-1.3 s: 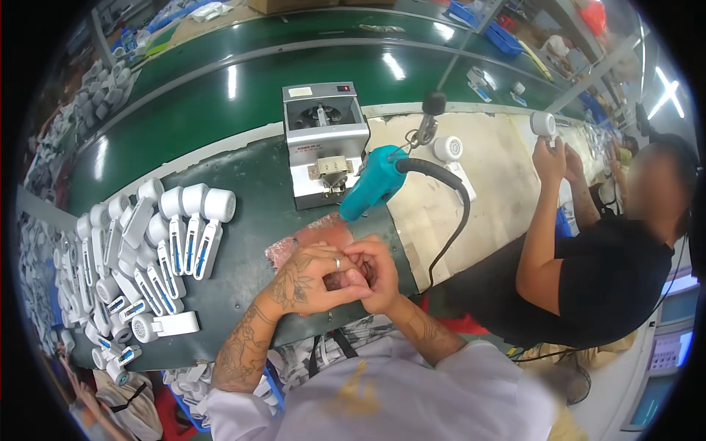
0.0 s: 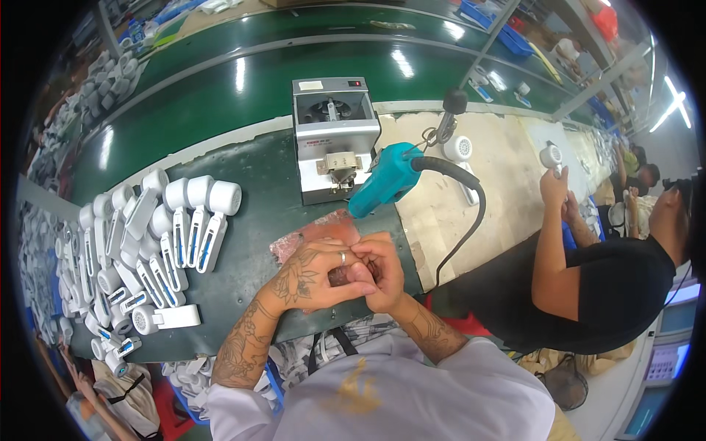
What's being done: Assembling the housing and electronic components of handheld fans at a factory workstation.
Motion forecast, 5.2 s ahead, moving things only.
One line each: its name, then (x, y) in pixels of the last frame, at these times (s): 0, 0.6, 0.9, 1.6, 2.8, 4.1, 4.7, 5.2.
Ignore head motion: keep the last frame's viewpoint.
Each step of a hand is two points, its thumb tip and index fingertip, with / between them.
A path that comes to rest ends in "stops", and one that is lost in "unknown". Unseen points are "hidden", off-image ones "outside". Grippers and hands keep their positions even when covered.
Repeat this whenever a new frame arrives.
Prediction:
teal electric screwdriver: (386, 179) (386, 179) (386, 179) (386, 179) (386, 179) (465, 216) (510, 240) (498, 233)
white handheld fan: (463, 168) (463, 168) (463, 168) (463, 168) (463, 168) (463, 168) (448, 166) (390, 215)
left hand: (364, 291)/(357, 272) (364, 290)/(354, 269) (367, 289)/(354, 269) (365, 290)/(357, 264) (342, 250)/(340, 255) (386, 233)/(387, 223) (445, 173)/(428, 163) (386, 238)/(395, 217)
right hand: (354, 265)/(356, 247) (355, 264)/(355, 248) (355, 263)/(354, 248) (357, 263)/(354, 247) outside (424, 234)/(428, 207) (468, 253)/(470, 234) (469, 239)/(467, 214)

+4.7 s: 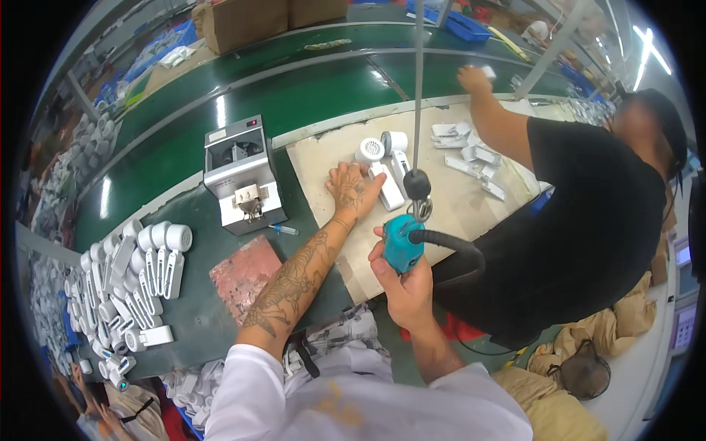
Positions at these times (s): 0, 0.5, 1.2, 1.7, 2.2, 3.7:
teal electric screwdriver: (402, 243) (373, 239) (285, 260) (206, 178) (202, 194) (209, 183)
white handheld fan: (381, 173) (297, 234) (272, 270) (275, 262) stops
left hand: (381, 180)/(364, 174) (306, 256)/(309, 235) (277, 279)/(267, 269) (281, 272)/(272, 248) (279, 271)/(268, 245) (270, 264)/(269, 244)
right hand: (373, 262)/(378, 241) (370, 247)/(373, 221) (346, 251)/(310, 234) (221, 161)/(229, 158) (220, 177)/(233, 180) (222, 168)/(234, 169)

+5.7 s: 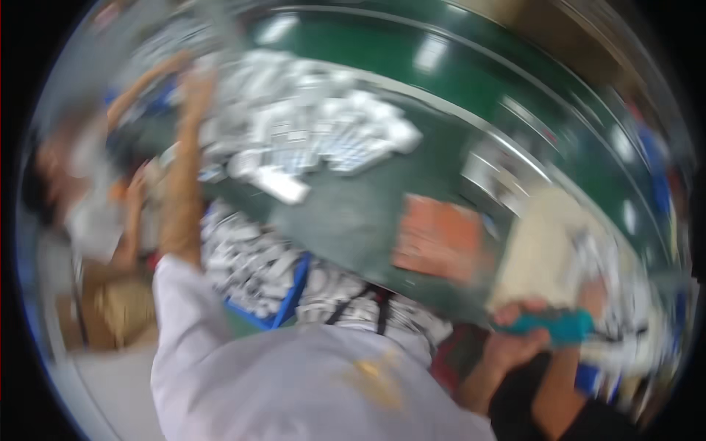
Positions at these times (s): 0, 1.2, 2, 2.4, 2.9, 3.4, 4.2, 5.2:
teal electric screwdriver: (549, 325) (567, 321) (556, 169) (561, 206) (544, 204) (564, 196) (546, 164) (554, 225)
white handheld fan: hidden (530, 247) (469, 242) (473, 241) (467, 242) (472, 242) (469, 235) (475, 234)
left hand: (208, 94)/(204, 74) (521, 255)/(522, 242) (465, 254)/(474, 227) (463, 251)/(473, 223) (464, 252)/(463, 223) (457, 251)/(471, 222) (447, 246)/(471, 216) (463, 238)/(473, 218)
right hand: (546, 336)/(528, 298) (556, 317)/(558, 299) (546, 157)/(525, 156) (555, 196)/(525, 181) (536, 199)/(511, 196) (566, 182)/(532, 172) (532, 153)/(511, 156) (536, 225)/(511, 217)

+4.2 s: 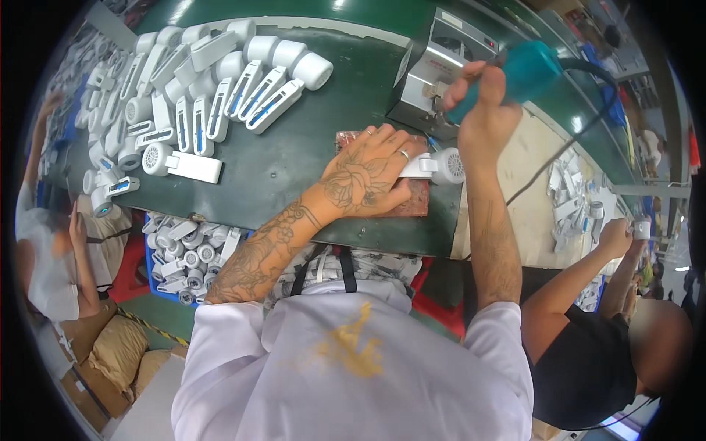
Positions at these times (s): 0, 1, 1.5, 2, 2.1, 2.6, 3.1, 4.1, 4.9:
teal electric screwdriver: (510, 79) (528, 147) (571, 144) (531, 136) (545, 146) (526, 133) (512, 123) (505, 124) (506, 112)
white handheld fan: (425, 166) (431, 164) (428, 180) (97, 160) (100, 147) (88, 144) hidden hidden hidden
left hand: (402, 182)/(423, 145) (419, 170)/(426, 147) (397, 194)/(411, 175) (108, 175)/(94, 159) (89, 154)/(82, 154) (96, 122)/(80, 132) (265, 64)/(260, 57) (314, 139)/(301, 159) (324, 134)/(311, 151)
right hand: (493, 67)/(465, 73) (508, 149)/(473, 140) (570, 132)/(545, 116) (501, 124)/(497, 119) (526, 133)/(513, 126) (519, 127)/(510, 114) (501, 120)/(500, 108) (487, 119)/(480, 118) (474, 107)/(487, 111)

